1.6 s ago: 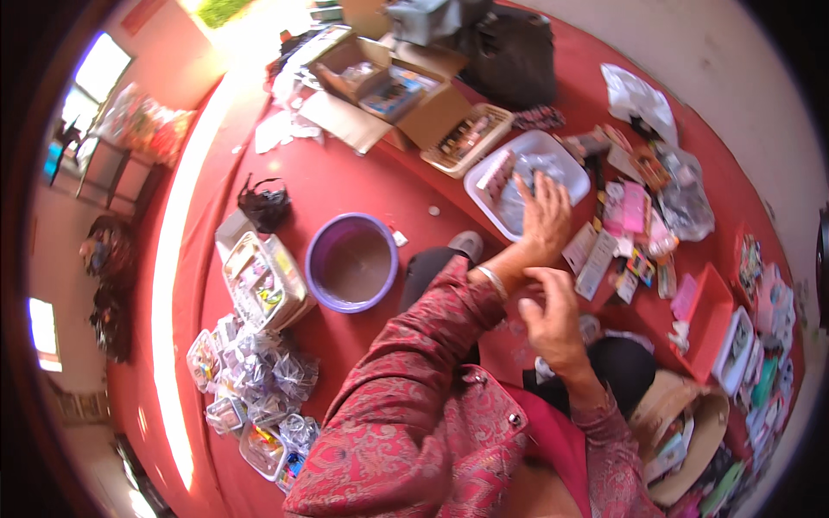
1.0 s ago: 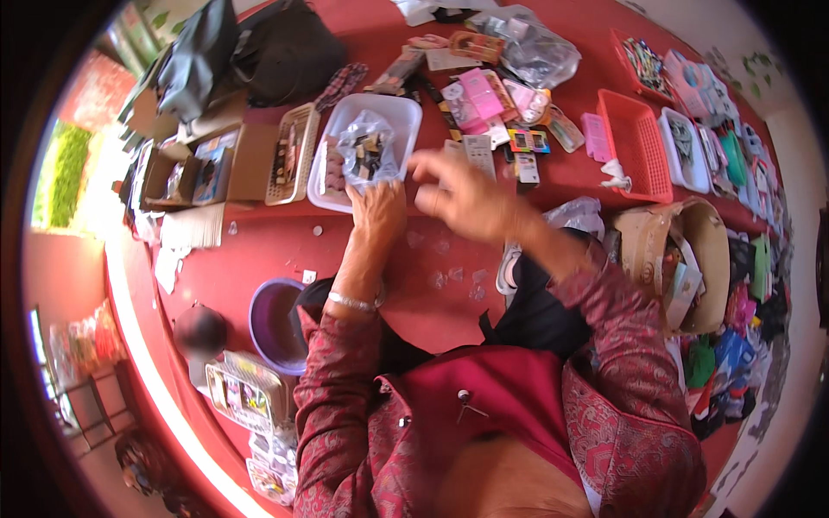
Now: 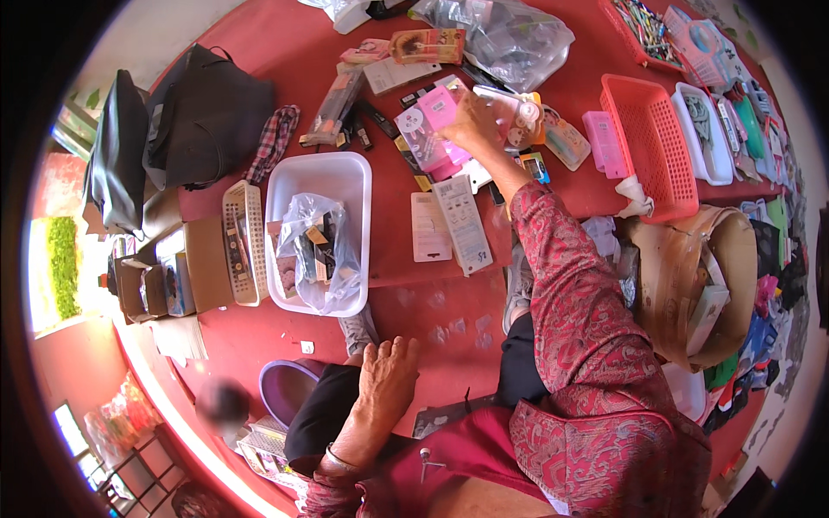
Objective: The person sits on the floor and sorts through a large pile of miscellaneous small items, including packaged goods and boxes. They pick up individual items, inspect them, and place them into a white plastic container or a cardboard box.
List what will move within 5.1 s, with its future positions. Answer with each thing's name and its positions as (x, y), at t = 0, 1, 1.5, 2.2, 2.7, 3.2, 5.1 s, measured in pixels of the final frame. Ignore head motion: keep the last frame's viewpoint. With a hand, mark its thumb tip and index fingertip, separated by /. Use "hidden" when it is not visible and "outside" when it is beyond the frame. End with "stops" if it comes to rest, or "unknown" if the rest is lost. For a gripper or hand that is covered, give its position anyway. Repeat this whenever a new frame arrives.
small pink box: (442, 114) (577, 127) (573, 141) stops
stack of pink false-eyelash packs: (499, 110) (499, 110) (501, 108) (496, 146) (417, 258) (316, 331) (289, 340)
left hand: (413, 371)/(413, 342) (418, 375)/(417, 346) (423, 374)/(423, 343) (434, 338)/(408, 287) (406, 304)/(419, 276) (309, 337)/(332, 319) (310, 347)/(325, 329)
right hand: (436, 135)/(465, 88) (557, 130)/(590, 101) (484, 117)/(501, 108) (521, 133)/(512, 136) (440, 214)/(451, 221) (376, 238)/(328, 191) (335, 362)/(316, 341)

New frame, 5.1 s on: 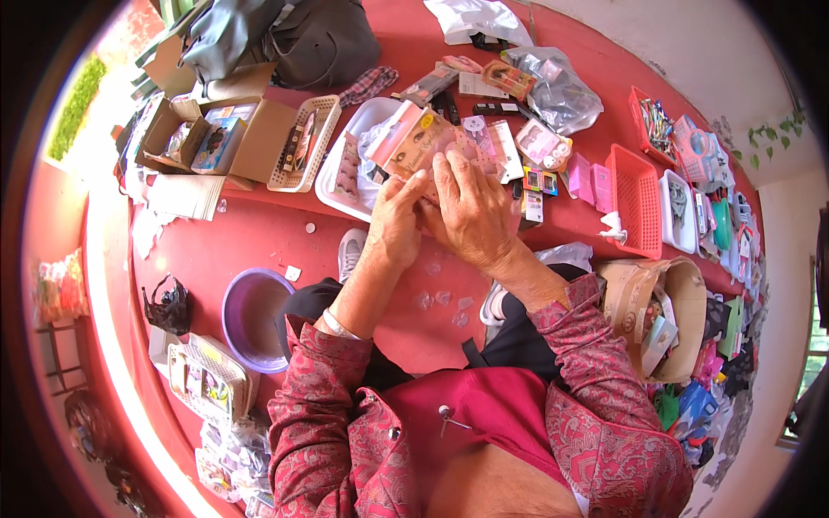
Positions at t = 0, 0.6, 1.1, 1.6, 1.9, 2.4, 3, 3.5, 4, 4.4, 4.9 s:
stack of pink false-eyelash packs: (425, 148) (457, 162) (453, 192) (359, 160) (363, 165) (343, 172) (346, 164) stops
clear pink eyelash kit case: (544, 144) (544, 144) (544, 144) (544, 144) (544, 144) (544, 144) (544, 144) (537, 143) (559, 133) (524, 106) (429, 154)
left hand: (420, 171)/(434, 168) (449, 185)/(453, 165) (428, 165)/(436, 170) (456, 232)/(458, 232) (414, 216)/(419, 208) (413, 220)/(420, 211) (451, 216)/(452, 211) (460, 263)/(459, 256) (471, 259)/(471, 254) (462, 207)/(464, 150) (409, 173)/(409, 161)
right hand: (429, 191)/(443, 158) (479, 148)/(469, 149) (474, 190)/(474, 185) (373, 147)/(379, 151) (353, 139)/(371, 130) (348, 156)/(365, 145) (369, 117)/(371, 123) (541, 157)/(558, 135) (566, 128)/(569, 134) (538, 95)/(535, 98) (509, 100)/(495, 116)

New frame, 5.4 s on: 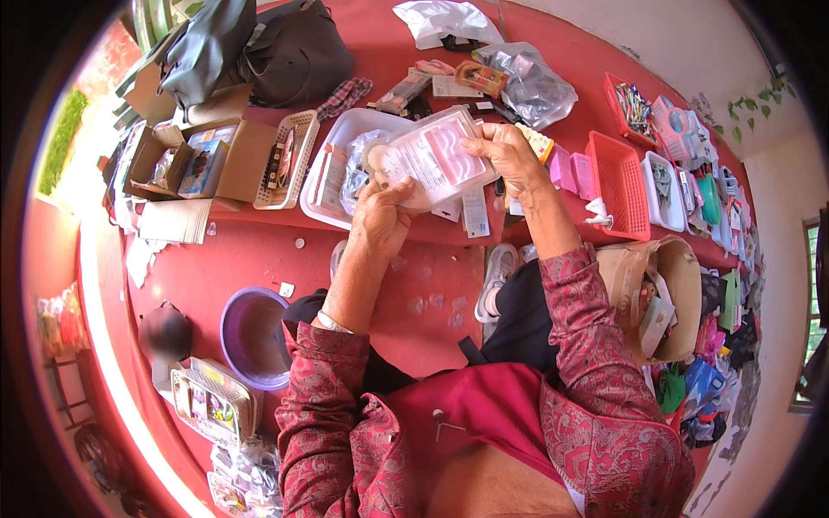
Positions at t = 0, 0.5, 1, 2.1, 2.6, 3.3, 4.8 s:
clear pink eyelash kit case: (431, 159) (437, 162) (437, 164) (442, 169) (443, 189) (337, 178) hidden
left hand: (409, 178)/(407, 160) (413, 184)/(417, 179) (411, 184)/(416, 181) (426, 209)/(431, 198) (455, 216)/(418, 160) (422, 308)/(419, 284) (385, 157)/(356, 135)
right hand: (463, 144)/(458, 144) (468, 142)/(463, 141) (480, 121)/(466, 134) (467, 142)/(465, 146) (462, 161)/(458, 164) (334, 156)/(341, 165) (404, 172)/(411, 152)

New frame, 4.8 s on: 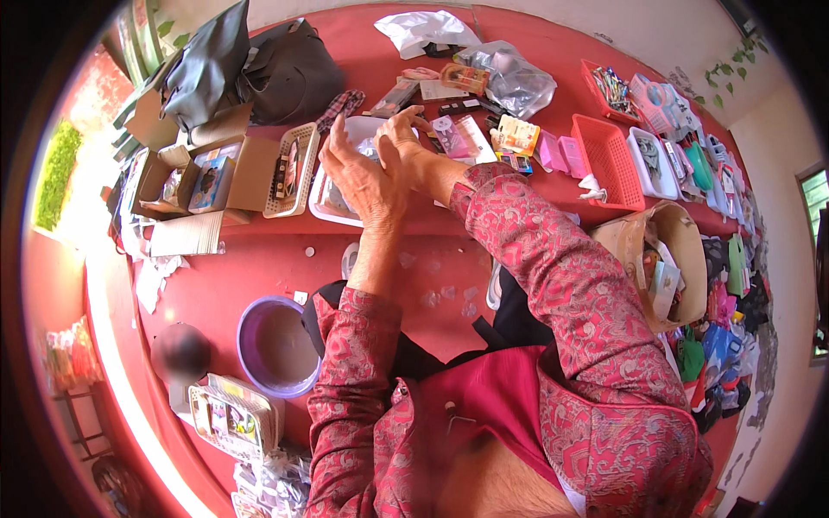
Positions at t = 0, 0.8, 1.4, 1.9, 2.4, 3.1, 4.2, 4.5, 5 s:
orange blister package: (465, 78) (465, 78) (465, 78) (465, 78) (465, 78) (465, 78) (470, 110) (477, 155) (502, 153)
left hand: (390, 141)/(363, 124) (460, 180)/(446, 135) (465, 200)/(453, 167) (459, 202)/(445, 177) (463, 194)/(450, 178) (452, 258)/(449, 235) (444, 271)/(445, 244) (440, 281)/(440, 252) (440, 286)/(441, 260)
right hand: (406, 163)/(410, 145) (442, 199)/(439, 192) (459, 206)/(462, 196) (449, 202)/(455, 192) (451, 204)/(454, 191) (496, 140)/(496, 142) (485, 111)/(484, 112) (485, 143)/(482, 142) (508, 138)/(512, 131)

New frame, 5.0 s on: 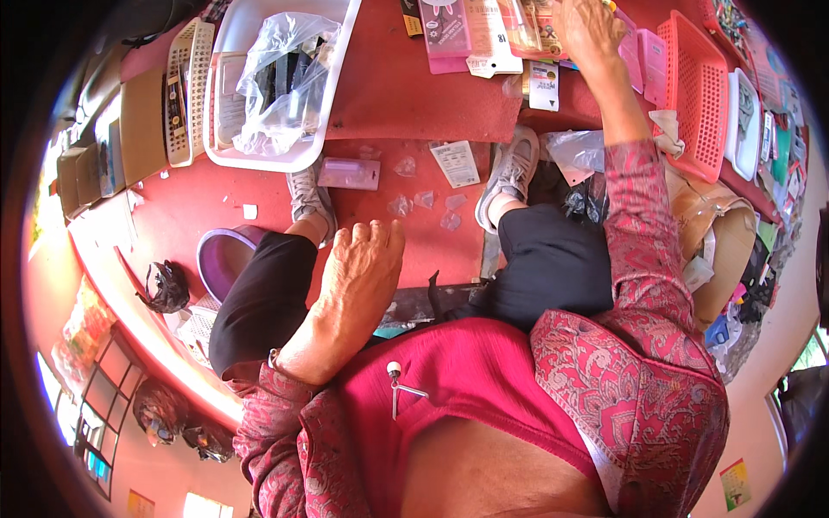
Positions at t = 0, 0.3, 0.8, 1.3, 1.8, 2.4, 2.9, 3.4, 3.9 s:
blue carded eyebrow pencil pack with white back: (455, 163) (447, 187) (439, 215) (462, 66) (381, 185) (442, 123) (332, 182) (360, 203) (510, 78)
left hand: (388, 267)/(391, 227) (395, 272)/(399, 238) (396, 266)/(397, 249) (369, 186)/(371, 152) (354, 149)/(375, 131) (456, 250)/(461, 173) (341, 194)/(362, 160) (366, 215)/(380, 198) (435, 232)/(425, 229)
right hand: (550, 4)/outside (444, 177)/(424, 171) (452, 189)/(453, 182) (491, 107)/(459, 92) (417, 208)/(410, 196) (480, 128)/(462, 122) (394, 188)/(397, 184) (614, 2)/(569, 34) (555, 68)/(552, 82)

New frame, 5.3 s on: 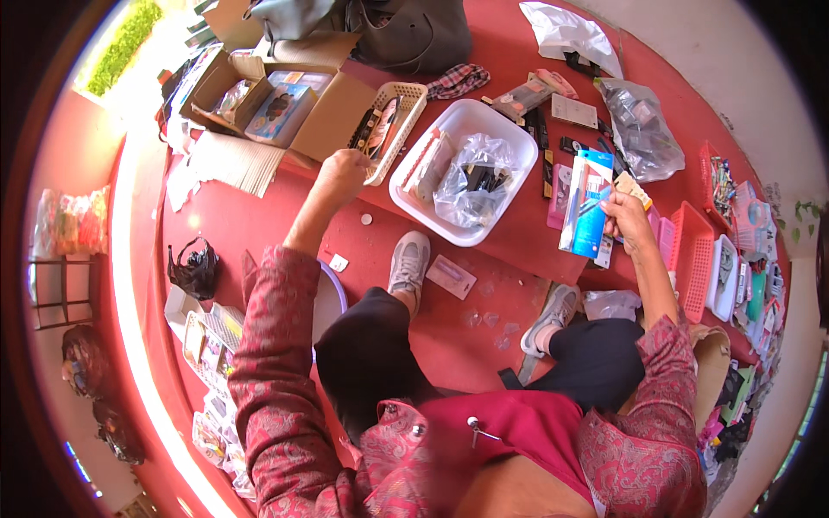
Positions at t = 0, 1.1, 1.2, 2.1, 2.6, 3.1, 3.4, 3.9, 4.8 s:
blue carded eyebrow pencil pack with white back: (587, 203) (579, 197) (579, 197) (577, 197) (417, 139) (381, 142) stops
beige perforated basket: (389, 131) (386, 135) (386, 135) (386, 135) (370, 136) (383, 133) stops
long clear packet of cosmetics: (523, 97) (523, 97) (523, 97) (523, 97) (523, 97) (523, 97) (523, 97) (523, 97) (540, 120)
left hand: (366, 173)/(374, 171) (366, 154)/(354, 141) (367, 154)/(354, 141) (364, 146)/(348, 135) (333, 133)/(326, 127) (392, 144)/(392, 130) (533, 336)/(543, 307) (496, 333)/(496, 318) (498, 312)/(501, 307)
right hand: (600, 203)/(605, 210) (598, 198)/(602, 208) (598, 197)/(602, 206) (597, 194)/(599, 203) (435, 128)/(434, 135) (529, 116)/(522, 114) (603, 151)/(598, 156) (549, 141)/(546, 148) (531, 127)/(533, 133)

